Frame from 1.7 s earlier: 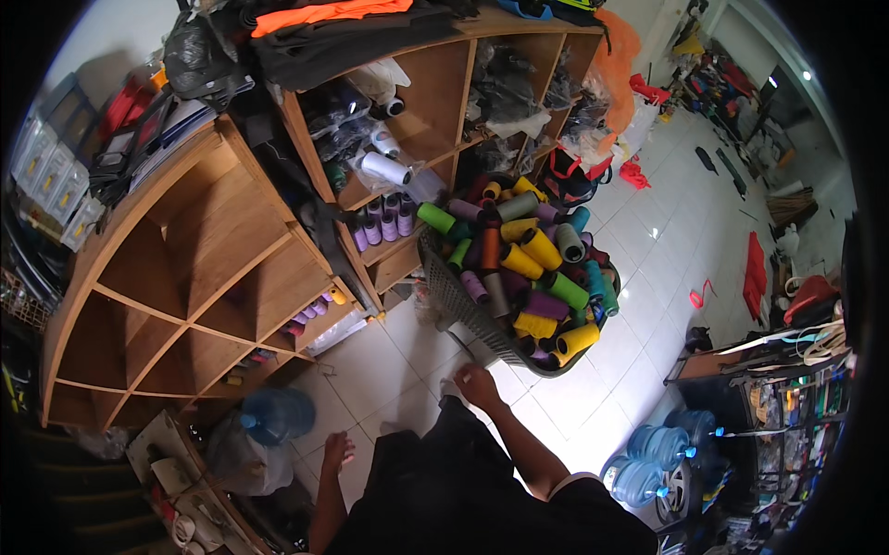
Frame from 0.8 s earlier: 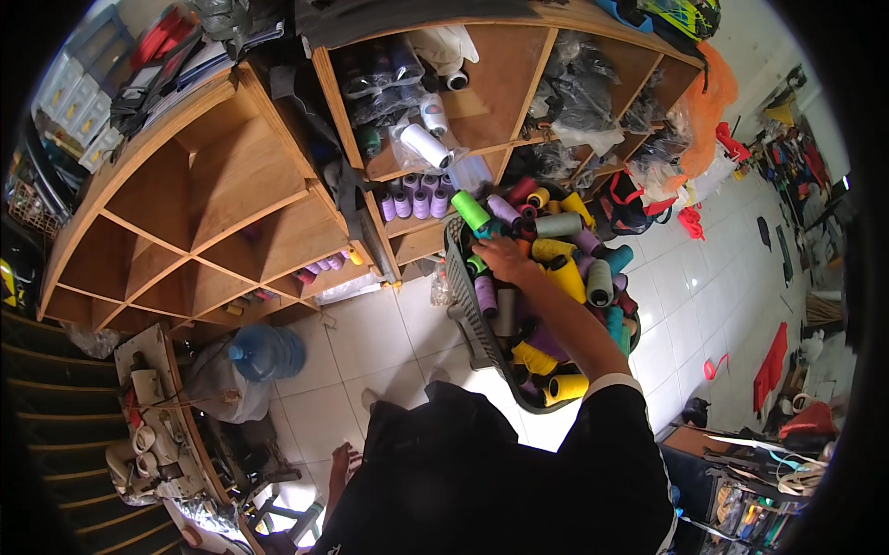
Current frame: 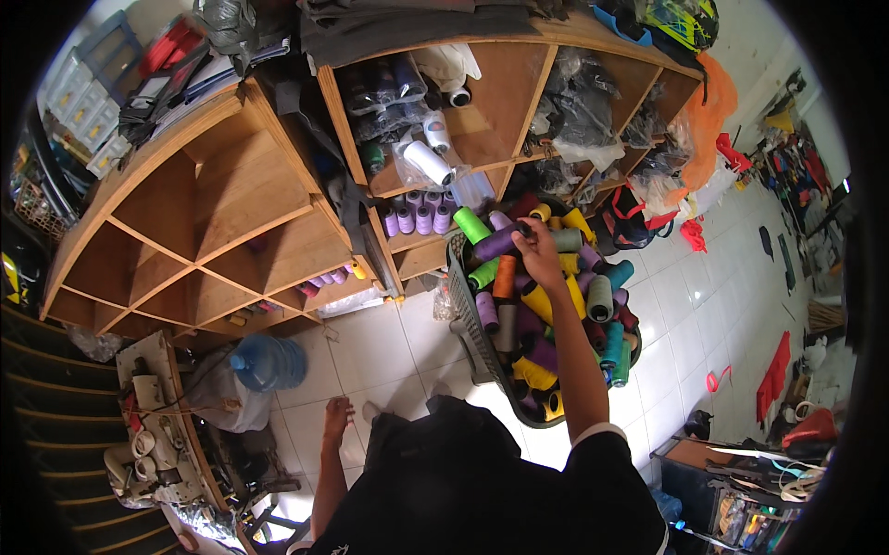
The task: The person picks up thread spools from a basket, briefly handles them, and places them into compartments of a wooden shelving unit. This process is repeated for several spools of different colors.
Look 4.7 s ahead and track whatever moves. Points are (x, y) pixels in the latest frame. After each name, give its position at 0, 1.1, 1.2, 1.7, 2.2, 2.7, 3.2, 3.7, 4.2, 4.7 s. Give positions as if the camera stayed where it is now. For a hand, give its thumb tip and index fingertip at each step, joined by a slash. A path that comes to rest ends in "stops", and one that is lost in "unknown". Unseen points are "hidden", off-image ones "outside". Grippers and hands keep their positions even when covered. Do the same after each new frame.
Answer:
dark purple thread spool: (497, 243) (394, 324) (391, 321) (397, 306) (409, 307) (373, 325) (375, 324) (363, 317) (336, 323) (325, 330)
left hand: (346, 398)/(349, 400) (430, 365)/(375, 333) (425, 363)/(369, 332) (416, 345)/(373, 330) (415, 355)/(390, 327) (371, 370)/(378, 322) (408, 365)/(363, 335) (391, 357)/(353, 330) (330, 367)/(349, 317) (305, 364)/(351, 311)
right hand: (514, 236)/(517, 224) (415, 339)/(420, 323) (414, 334)/(418, 326) (421, 326)/(427, 322) (420, 325)/(420, 304) (414, 347)/(420, 319) (398, 344)/(407, 334) (421, 323)/(422, 300) (438, 294)/(429, 278) (386, 375)/(382, 347)

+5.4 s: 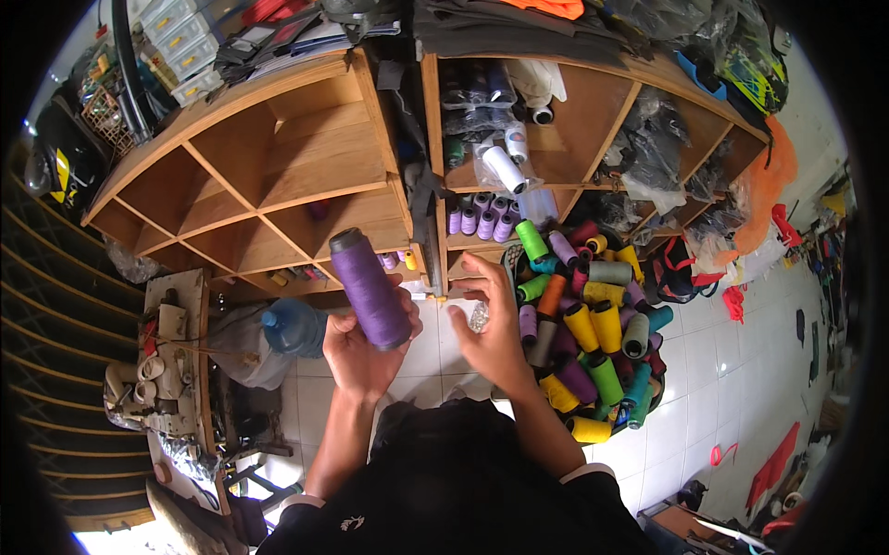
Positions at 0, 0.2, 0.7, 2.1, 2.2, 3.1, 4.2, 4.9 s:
dark purple thread spool: (369, 290) (365, 288) (342, 285) (245, 275) (244, 275) (211, 266) (325, 256) (324, 222)
left hand: (347, 318)/(396, 276) (345, 308)/(389, 280) (335, 306)/(373, 282) (284, 275)/(277, 283) (285, 276)/(276, 284) (281, 306)/(262, 273) (337, 277)/(330, 258) (340, 239)/(332, 231)
right hand: (453, 305)/(456, 280) (461, 368)/(467, 354) (462, 413)/(468, 409) (270, 392)/(272, 365) (269, 389)/(269, 364) (277, 294)/(265, 282) (344, 270)/(347, 252) (341, 231)/(341, 217)

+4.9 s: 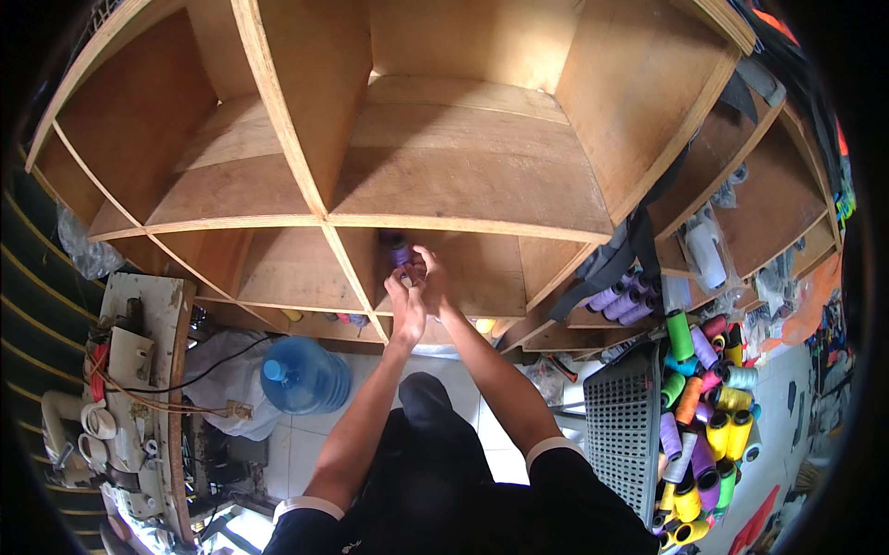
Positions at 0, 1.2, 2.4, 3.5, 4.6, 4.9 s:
grey-green thread spool: (740, 377) (740, 377) (740, 377) (740, 377) (687, 382) (700, 379)
left hand: (417, 285)/(401, 268) (422, 273)/(391, 264) (341, 508)/(338, 513) (444, 498)/(435, 499) (419, 527)/(411, 529) (416, 534)/(409, 535)
right hand: (409, 269)/(412, 249) (402, 294)/(404, 269) (520, 542)/(519, 542) (740, 375)/(744, 369) (664, 376)/(679, 355) (692, 343)/(699, 335)

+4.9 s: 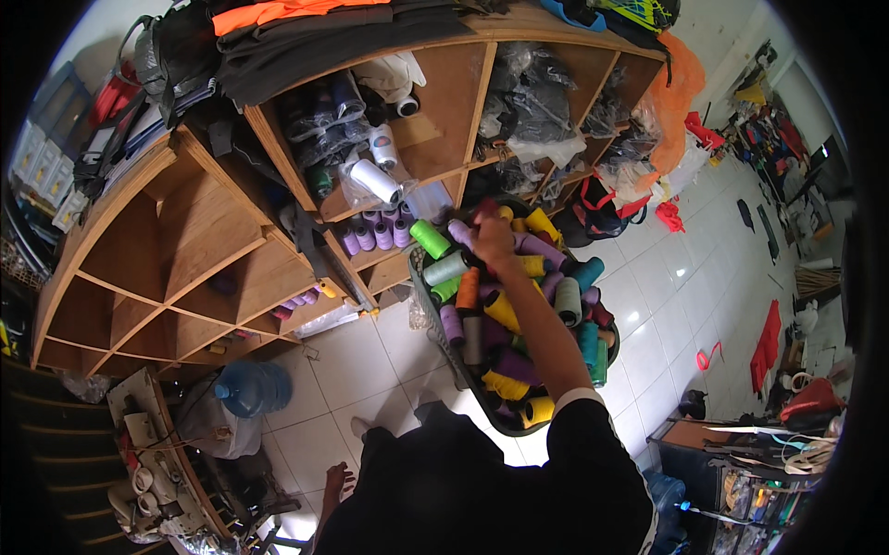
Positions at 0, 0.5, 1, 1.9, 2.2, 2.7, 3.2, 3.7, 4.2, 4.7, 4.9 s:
maroon thread spool: (485, 211) (482, 218) (477, 227) (317, 380) (315, 381) (318, 378) (299, 375) (303, 375) (302, 402) (268, 399) (257, 388)
left hand: (344, 461)/(346, 466) (331, 475)/(332, 479) (328, 386)/(329, 380) (340, 405)/(325, 342) (321, 400)/(327, 344) (315, 378)/(325, 334) (292, 383)/(308, 336) (297, 388)/(300, 338) (308, 407)/(315, 371) (282, 405)/(270, 386) (270, 393)/(259, 377)
right hand: (470, 233)/(478, 222) (482, 206)/(493, 206) (503, 227)/(504, 227) (367, 374)/(379, 367) (369, 368)/(382, 364) (352, 364)/(364, 361) (350, 371)/(360, 361) (343, 379)/(352, 374) (342, 404)/(334, 381) (296, 398)/(290, 382) (283, 396)/(277, 374)

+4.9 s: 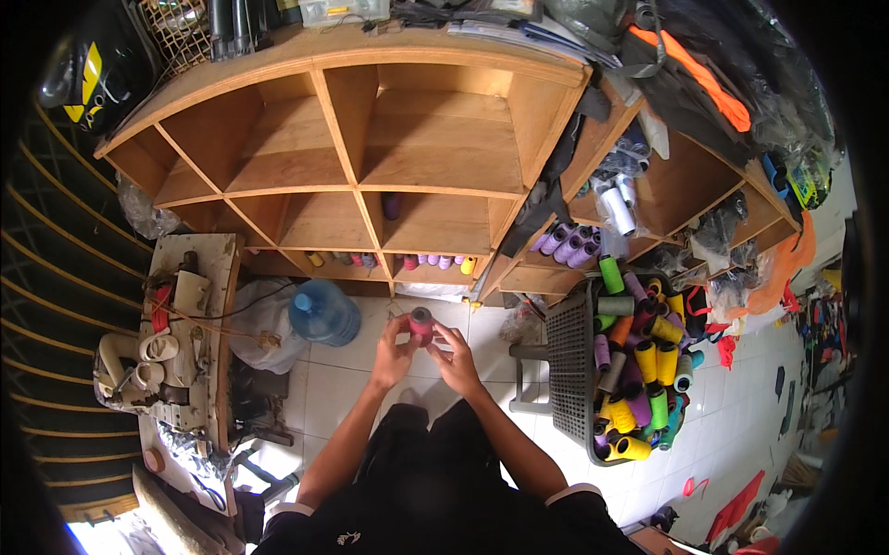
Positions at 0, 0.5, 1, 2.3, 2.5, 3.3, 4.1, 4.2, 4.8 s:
maroon thread spool: (421, 327) (400, 256) (394, 228) (390, 222) stops
lavender thread spool: (601, 351) (601, 351) (601, 351) (601, 351) (601, 351) (601, 351) (596, 343) (598, 345) (622, 360)
left hand: (420, 338)/(414, 317) (401, 268)/(394, 260) (400, 245)/(388, 232) (410, 255)/(393, 243) (377, 321)/(370, 298) (367, 406)/(363, 394) (414, 419)/(407, 418) (416, 419)/(410, 420) (552, 359)/(547, 346)
right hand: (428, 347)/(433, 322) (409, 284)/(412, 260) (400, 251)/(402, 231) (404, 254)/(398, 238) (428, 285)/(424, 269) (504, 416)/(506, 410) (584, 358)/(591, 343) (587, 357)/(596, 340) (624, 383)/(637, 363)

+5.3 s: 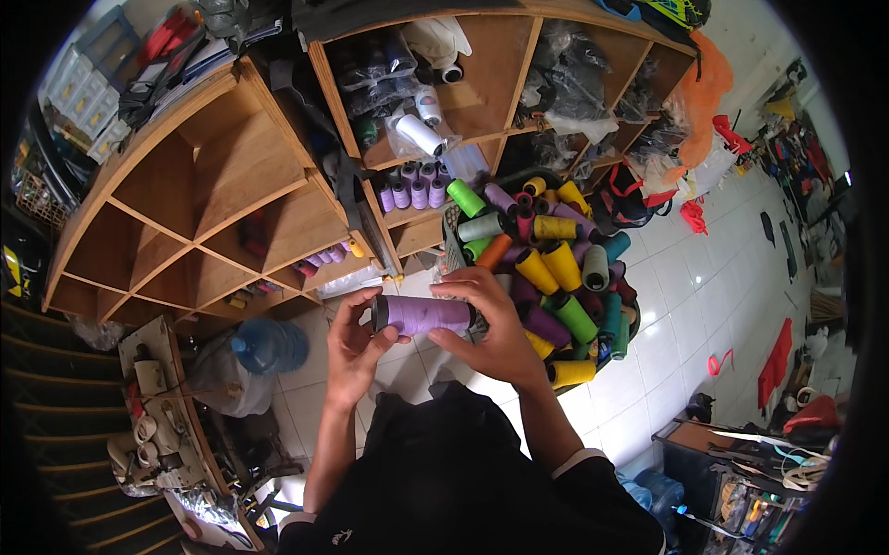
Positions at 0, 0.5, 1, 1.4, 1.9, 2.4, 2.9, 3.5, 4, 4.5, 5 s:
lavender thread spool: (424, 315) (392, 309) (367, 300) (366, 272) (340, 281) (338, 286) (335, 293) (335, 292) (306, 293) (296, 286) (316, 298)
left hand: (396, 330)/(378, 288) (368, 329)/(349, 302) (357, 341)/(328, 316) (388, 329)/(346, 320) (352, 331)/(348, 292) (359, 325)/(335, 303) (343, 333)/(333, 309) (343, 335)/(331, 305) (355, 320)/(297, 309) (318, 326)/(308, 294) (311, 334)/(328, 288)
right hand: (442, 330)/(437, 299) (502, 259)/(506, 257) (527, 227)/(532, 221) (374, 322)/(384, 274) (365, 331)/(365, 279) (384, 312)/(389, 303) (372, 316)/(382, 313) (383, 308)/(390, 280) (343, 328)/(343, 304) (387, 286)/(384, 268) (348, 331)/(354, 312)

